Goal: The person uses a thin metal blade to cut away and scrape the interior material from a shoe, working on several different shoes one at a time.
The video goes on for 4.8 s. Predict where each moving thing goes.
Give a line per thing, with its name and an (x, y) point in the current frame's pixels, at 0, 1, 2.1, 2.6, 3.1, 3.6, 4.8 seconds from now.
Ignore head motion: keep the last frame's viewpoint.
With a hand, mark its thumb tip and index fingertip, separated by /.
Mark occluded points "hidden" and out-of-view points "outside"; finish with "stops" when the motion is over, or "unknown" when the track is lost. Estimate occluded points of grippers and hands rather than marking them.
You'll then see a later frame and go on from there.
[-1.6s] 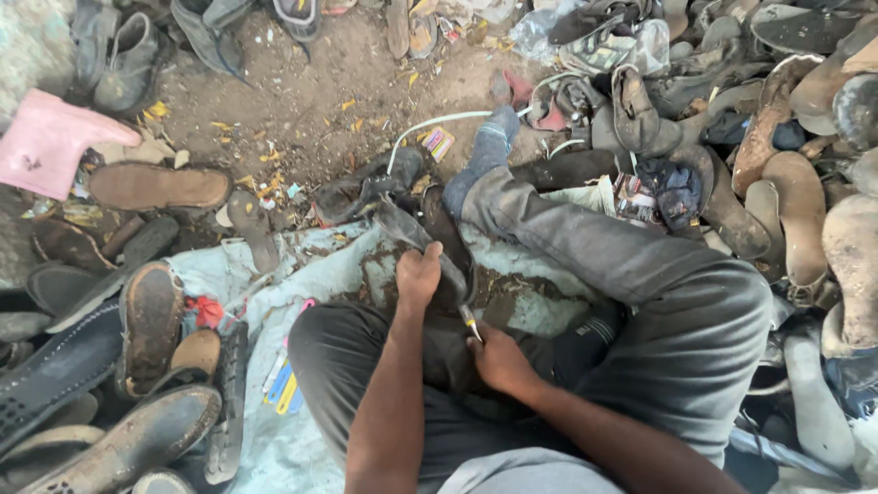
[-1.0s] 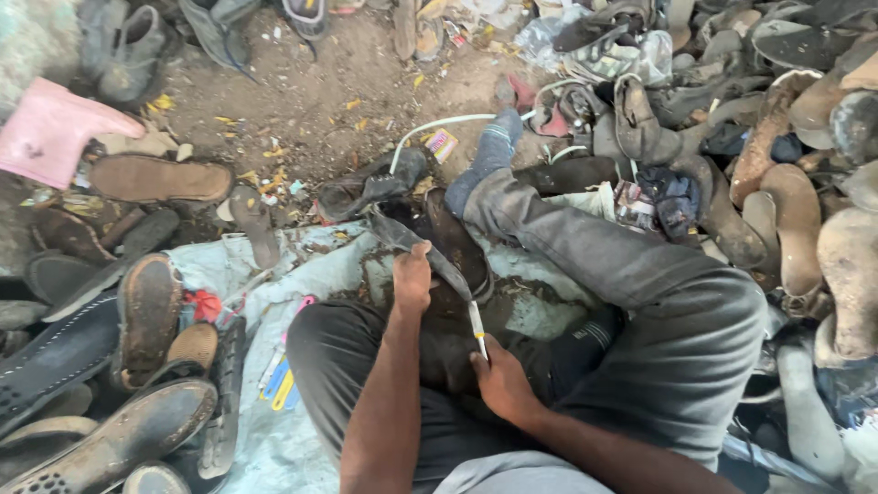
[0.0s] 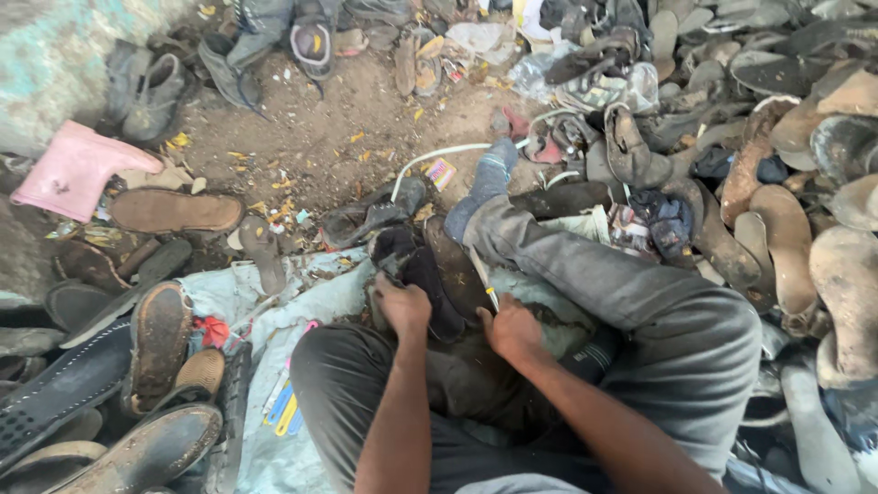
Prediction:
thin metal blade with yellow band: (490, 288) (850, 189) (454, 261) (460, 285) (467, 309) (485, 341) (492, 316)
dark treaded shoe sole: (460, 274) (465, 278) (468, 297) (466, 286) (468, 286) (466, 289) (462, 290)
black and gray shoe upper: (416, 279) (417, 270) (420, 254) (423, 261) (430, 273) (426, 287) hidden
worn brown insole: (454, 263) (807, 99) hidden hidden hidden hidden hidden
left hand: (409, 284)/(383, 272) (431, 258)/(413, 251) (434, 261)/(427, 259) (429, 260)/(424, 261) (428, 263)/(420, 258) (408, 265)/(401, 268) (449, 271)/(424, 263)
right hand: (483, 309)/(503, 302) (725, 209)/(718, 220) (456, 272)/(456, 263) (466, 299)/(465, 290) (476, 326)/(468, 315) (496, 365)/(486, 354) (496, 334)/(500, 315)

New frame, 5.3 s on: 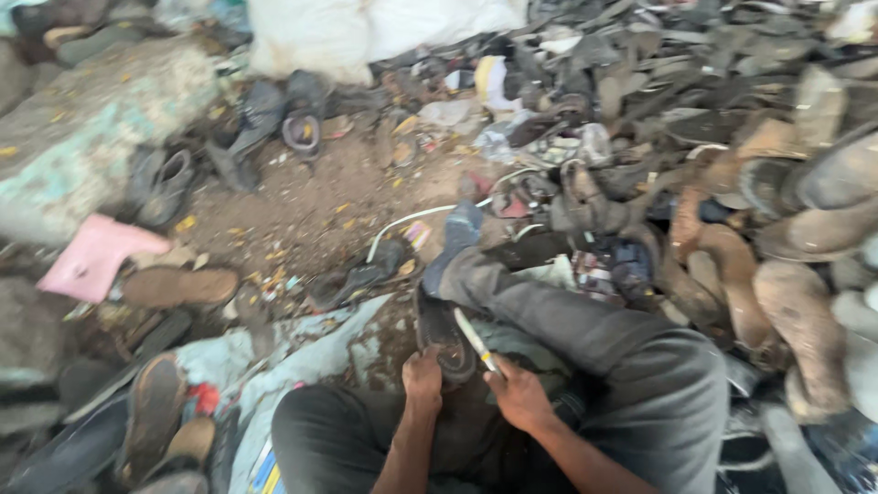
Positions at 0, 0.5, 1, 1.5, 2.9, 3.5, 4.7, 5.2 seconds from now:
thin metal blade with yellow band: (483, 351) (479, 357) (475, 373) (486, 338) (471, 354) (472, 353) (455, 330) (465, 344)
dark treaded shoe sole: (444, 335) (295, 391) (217, 399) (122, 409) stops
dusty black lace-up shoe: (357, 277) (357, 277) (357, 277) (379, 273) (411, 295) (421, 293) (423, 306) (423, 303)
left hand: (433, 345)/(439, 353) (285, 441)/(279, 399) (340, 311)/(326, 301) (387, 303)/(372, 305) (420, 339)/(430, 328) (428, 328)/(433, 322) (435, 333)/(430, 338) (429, 334)/(427, 336)
right hand: (487, 373)/(491, 353) (485, 379)/(489, 357) (481, 394)/(485, 373) (502, 366)/(486, 349) (480, 371)/(485, 361) (479, 373)/(487, 359) (468, 347)/(473, 339) (476, 364)/(480, 346)

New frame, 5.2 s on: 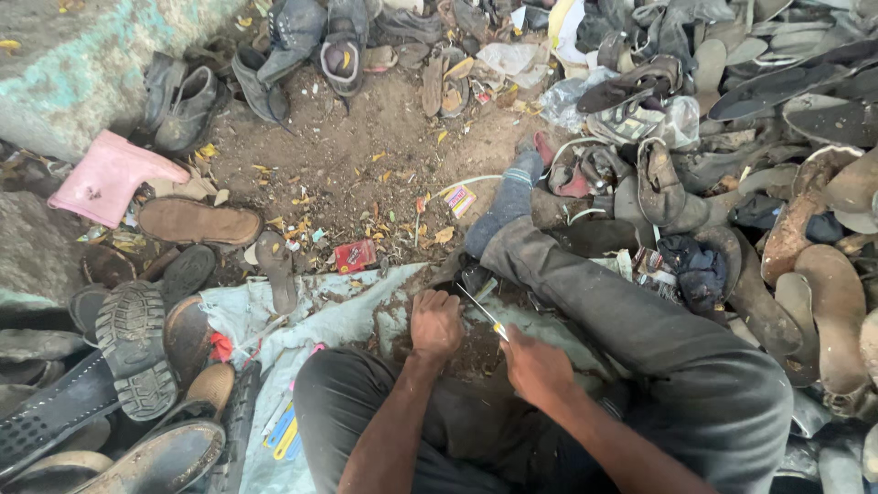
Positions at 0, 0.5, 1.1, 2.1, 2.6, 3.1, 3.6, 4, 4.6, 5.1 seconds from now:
thin metal blade with yellow band: (494, 324) (494, 333) (479, 321) (471, 316) (460, 324) (458, 342) (451, 359) (459, 352) (502, 352) (513, 340)
dusty black lace-up shoe: (458, 279) (458, 281) (457, 278) (459, 282) (459, 281) (459, 282) (459, 281) (454, 281) (484, 282) (475, 271)
left hand: (458, 308)/(455, 310) (455, 311)/(454, 310) (453, 301)/(449, 300) (451, 301)/(447, 298) (451, 300)/(446, 298) (450, 300)/(447, 296) (444, 296)/(442, 293) (433, 321)/(437, 309) (482, 331)/(483, 322) (506, 306)/(498, 307)
right hand: (503, 347)/(509, 328) (503, 355)/(508, 332) (492, 351)/(496, 325) (471, 322)/(481, 337) (462, 330)/(464, 340) (459, 349)/(458, 353) (450, 366)/(449, 361) (459, 370)/(454, 382) (502, 360)/(505, 364) (510, 344)/(509, 337)

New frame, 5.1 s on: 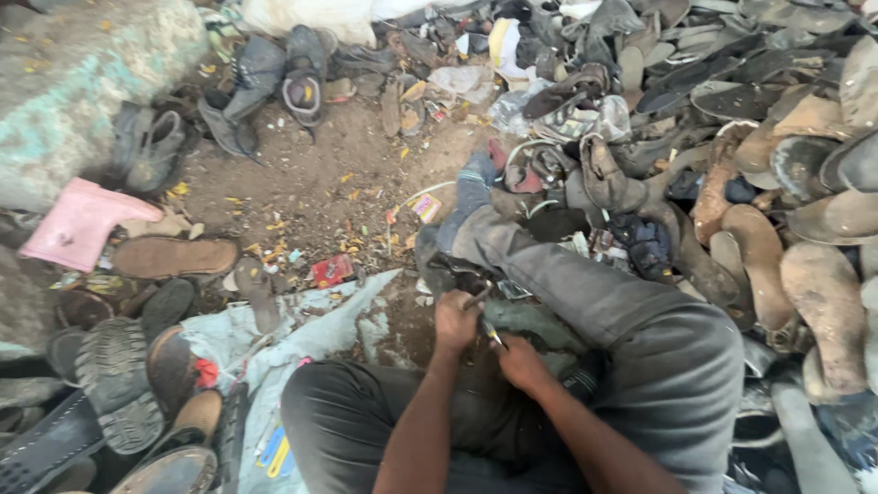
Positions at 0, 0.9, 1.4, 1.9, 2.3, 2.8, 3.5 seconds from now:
thin metal blade with yellow band: (494, 336) (484, 355) (476, 354) (467, 351) (465, 344) (476, 352) (470, 320)
dusty black lace-up shoe: (450, 274) (443, 276) (443, 276) (441, 274) (442, 273) (441, 269) (395, 327)
left hand: (482, 304)/(475, 306) (473, 304)/(468, 304) (471, 301)/(467, 305) (462, 291)/(457, 297) (461, 286)/(462, 288) (461, 316)/(462, 308) (454, 298)/(449, 294)
right hand: (491, 340)/(490, 334) (486, 367)/(485, 358) (475, 368)/(479, 358) (465, 363)/(467, 361) (462, 351)/(462, 352) (473, 363)/(472, 368) (468, 329)/(469, 325)

